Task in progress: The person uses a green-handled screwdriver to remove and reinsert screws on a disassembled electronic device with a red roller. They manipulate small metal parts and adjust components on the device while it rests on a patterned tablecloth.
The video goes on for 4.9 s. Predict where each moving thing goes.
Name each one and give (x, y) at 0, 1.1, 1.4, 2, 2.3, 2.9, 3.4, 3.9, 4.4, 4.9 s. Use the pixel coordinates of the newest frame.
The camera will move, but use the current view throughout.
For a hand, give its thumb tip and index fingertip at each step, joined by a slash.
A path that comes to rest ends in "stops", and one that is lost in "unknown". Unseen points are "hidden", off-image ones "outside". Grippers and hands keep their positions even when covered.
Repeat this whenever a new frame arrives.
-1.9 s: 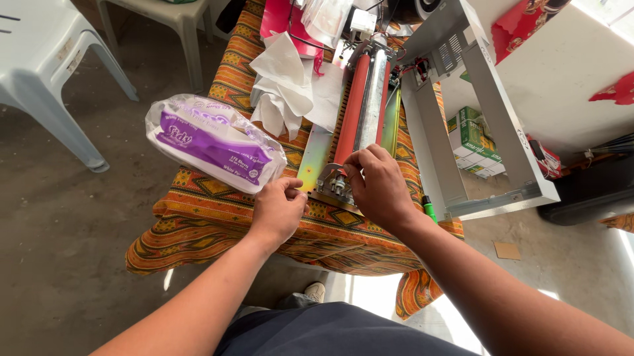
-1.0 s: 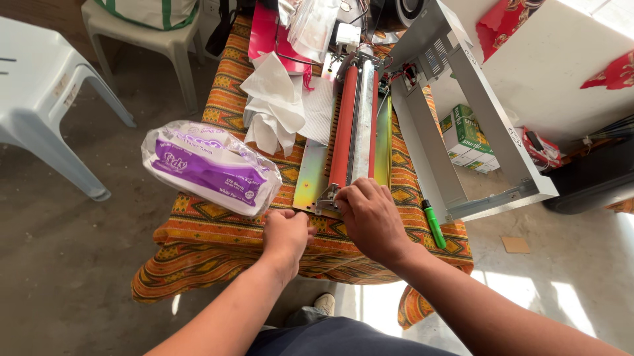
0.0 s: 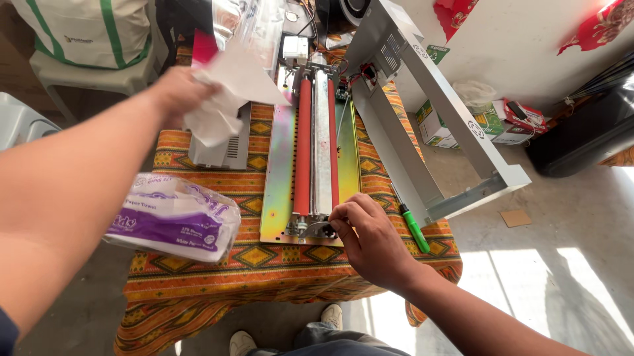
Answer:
crumpled white paper towels: (230, 91) (211, 64) (240, 68) (286, 73) stops
small curved metal bracket: (317, 224) (324, 194) (337, 193) (333, 196) (332, 195) (316, 196) (307, 195) (283, 221) (289, 223) (291, 223)
left hand: (219, 88)/(222, 86) (188, 57)/(197, 28) unknown
right hand: (334, 221)/(336, 220) (347, 192)/(350, 192) (359, 193)/(361, 193) (353, 195)/(354, 197) (353, 195)/(355, 196) (336, 195)/(337, 196) (327, 192)/(328, 190) (300, 216)/(300, 212) (302, 222)/(303, 219) (299, 221)/(302, 219)

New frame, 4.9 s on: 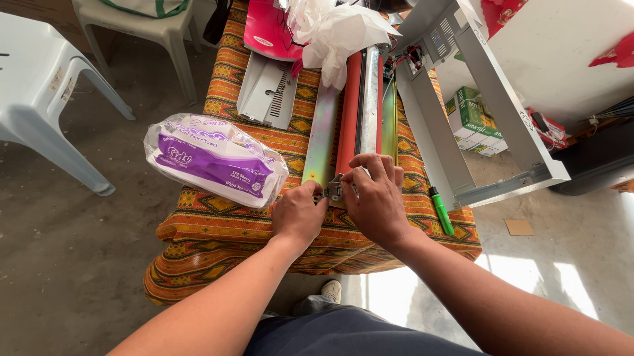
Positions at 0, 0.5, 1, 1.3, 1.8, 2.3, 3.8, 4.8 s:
left hand: (327, 199)/(319, 191) (322, 198)/(318, 177) (318, 183)/(324, 179) (313, 189)/(319, 185) (318, 188)/(322, 186) (322, 193)/(323, 187) (319, 201)/(323, 189) (318, 202)/(322, 191)
right hand: (344, 184)/(347, 182) (349, 178)/(350, 177) (349, 175)/(348, 170) (371, 185)/(369, 172) (370, 195)/(369, 179) (379, 204)/(380, 187) (336, 212)/(338, 160) (386, 171)/(379, 183)

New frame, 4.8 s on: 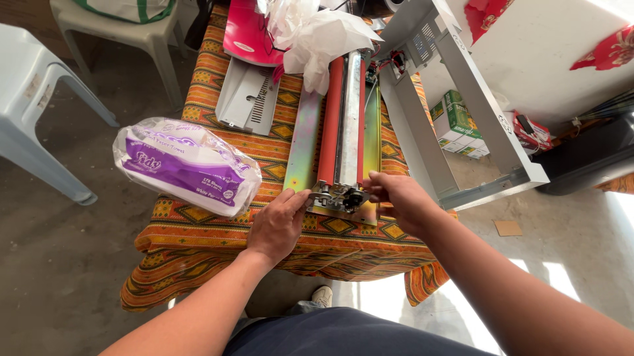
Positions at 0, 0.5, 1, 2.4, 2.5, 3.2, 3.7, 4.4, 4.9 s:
purple and white paper towel pack: (187, 166) (187, 166) (187, 166) (187, 166) (187, 166) (187, 166) (187, 166) (186, 145) (127, 84)
left hand: (307, 205)/(311, 194) (306, 206)/(310, 195) (307, 205)/(309, 196) (310, 209)/(309, 199) (307, 211)/(306, 198) (261, 215)/(270, 204) (274, 151)/(291, 140) (162, 156)/(169, 137) (103, 99)/(114, 80)
right hand: (375, 174)/(368, 185) (364, 169)/(363, 183) (363, 172)/(362, 188) (341, 172)/(364, 145) (344, 171)/(368, 145) (413, 243)/(406, 238) (398, 235)/(394, 234) (388, 190)/(384, 191) (365, 134)/(364, 133)

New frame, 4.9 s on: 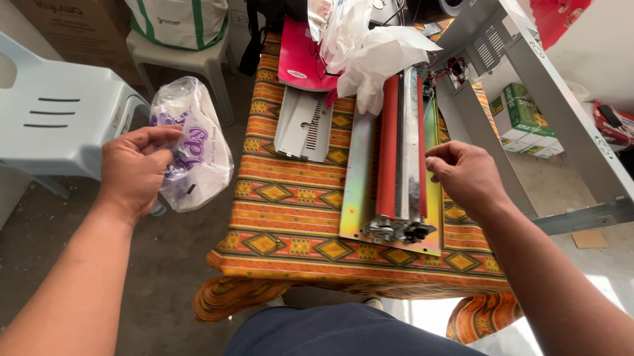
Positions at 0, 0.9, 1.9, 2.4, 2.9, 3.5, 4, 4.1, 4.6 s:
purple and white paper towel pack: (191, 144) (289, 189) (302, 204) stops
small curved metal bracket: (384, 230) (384, 230) (394, 236) (396, 233) (398, 232) (405, 231) (409, 230) (409, 230) (411, 240)
left hand: (171, 152)/(179, 133) (278, 208)/(295, 201) (384, 233)/(385, 228) (384, 229)/(388, 226) (385, 230)/(387, 228) (388, 231)/(389, 229) (391, 232)/(393, 229) (391, 232)/(394, 229) (393, 233)/(399, 227)
right hand: (429, 161)/(427, 158) (279, 270)/(270, 257) (400, 247)/(398, 247) (401, 241)/(401, 239) (399, 237)/(399, 242) (404, 242)/(399, 242) (404, 244)/(396, 243) (404, 244)/(396, 244) (423, 248)/(418, 248)

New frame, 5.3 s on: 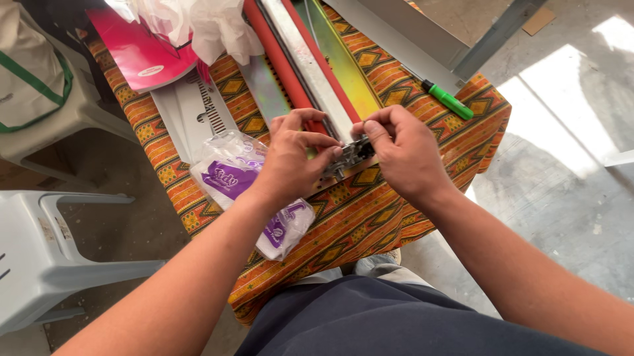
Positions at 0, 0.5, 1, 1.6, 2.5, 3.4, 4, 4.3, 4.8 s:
small curved metal bracket: (350, 148) (350, 151) (352, 150) (352, 139) (354, 135) (360, 134) (364, 151) stops
left hand: (336, 155)/(337, 146) (335, 156)/(335, 150) (336, 158)/(336, 151) (340, 152)/(336, 146) (350, 145)/(346, 141) (352, 147)/(352, 141) (349, 158)/(351, 156) (352, 162)/(355, 160) (352, 166)/(358, 163)
right hand: (369, 123)/(365, 126) (368, 129)/(365, 132) (370, 131)/(368, 133) (376, 128)/(373, 128) (362, 130)/(362, 127) (368, 129)/(368, 126) (368, 162)/(365, 169) (363, 160)/(361, 165) (362, 157)/(361, 163)

